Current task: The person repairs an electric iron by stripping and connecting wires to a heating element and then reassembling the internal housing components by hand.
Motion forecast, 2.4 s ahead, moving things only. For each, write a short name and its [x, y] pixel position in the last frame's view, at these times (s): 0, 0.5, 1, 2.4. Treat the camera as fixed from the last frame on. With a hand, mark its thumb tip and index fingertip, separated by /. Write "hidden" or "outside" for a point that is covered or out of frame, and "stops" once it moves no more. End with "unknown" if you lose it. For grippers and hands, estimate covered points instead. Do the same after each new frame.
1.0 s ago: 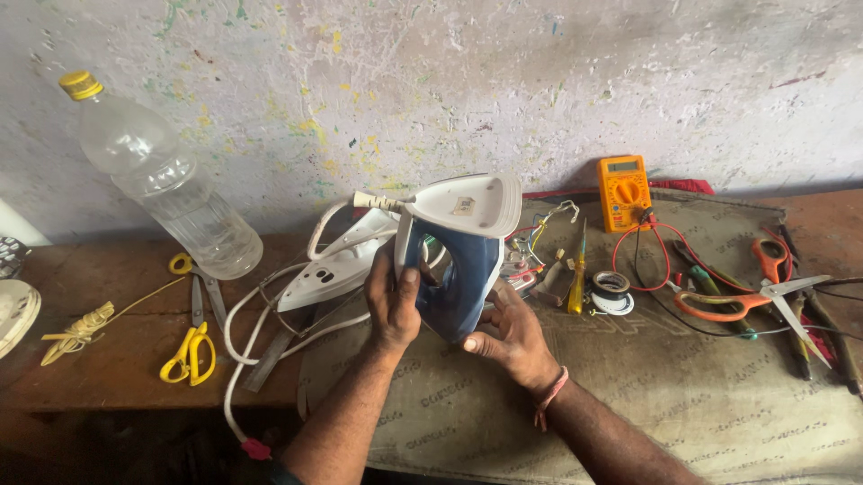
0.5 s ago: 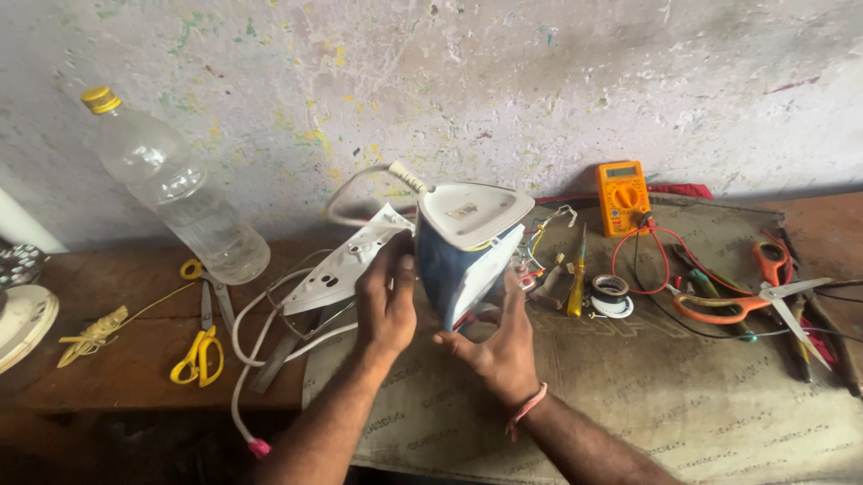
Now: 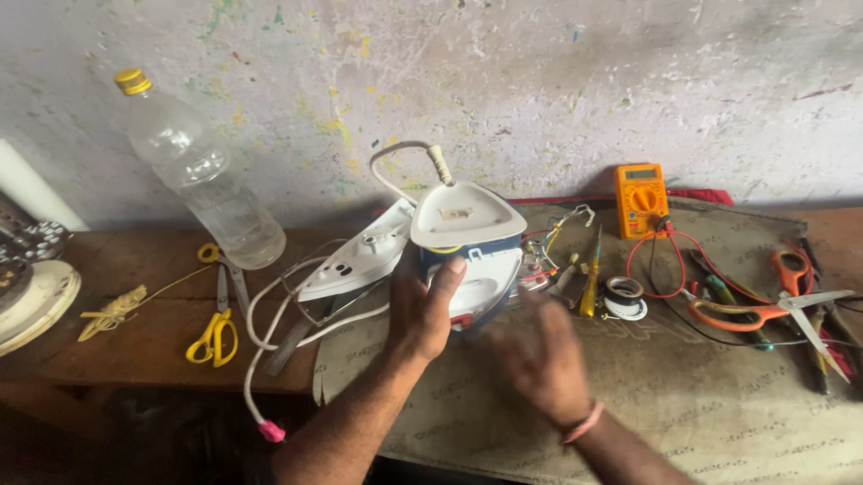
blue and white iron housing with cord: [468, 256] [475, 258] [485, 255] [499, 259]
yellow-handled screwdriver: [593, 275] [593, 275] [593, 275] [650, 228]
left hand: [458, 262]/[448, 224] [448, 251]/[461, 224] [464, 242]/[478, 225] [483, 255]/[489, 226]
right hand: [506, 336]/[538, 298] [588, 280]/[612, 268] [578, 268]/[613, 267] [646, 240]/[651, 239]

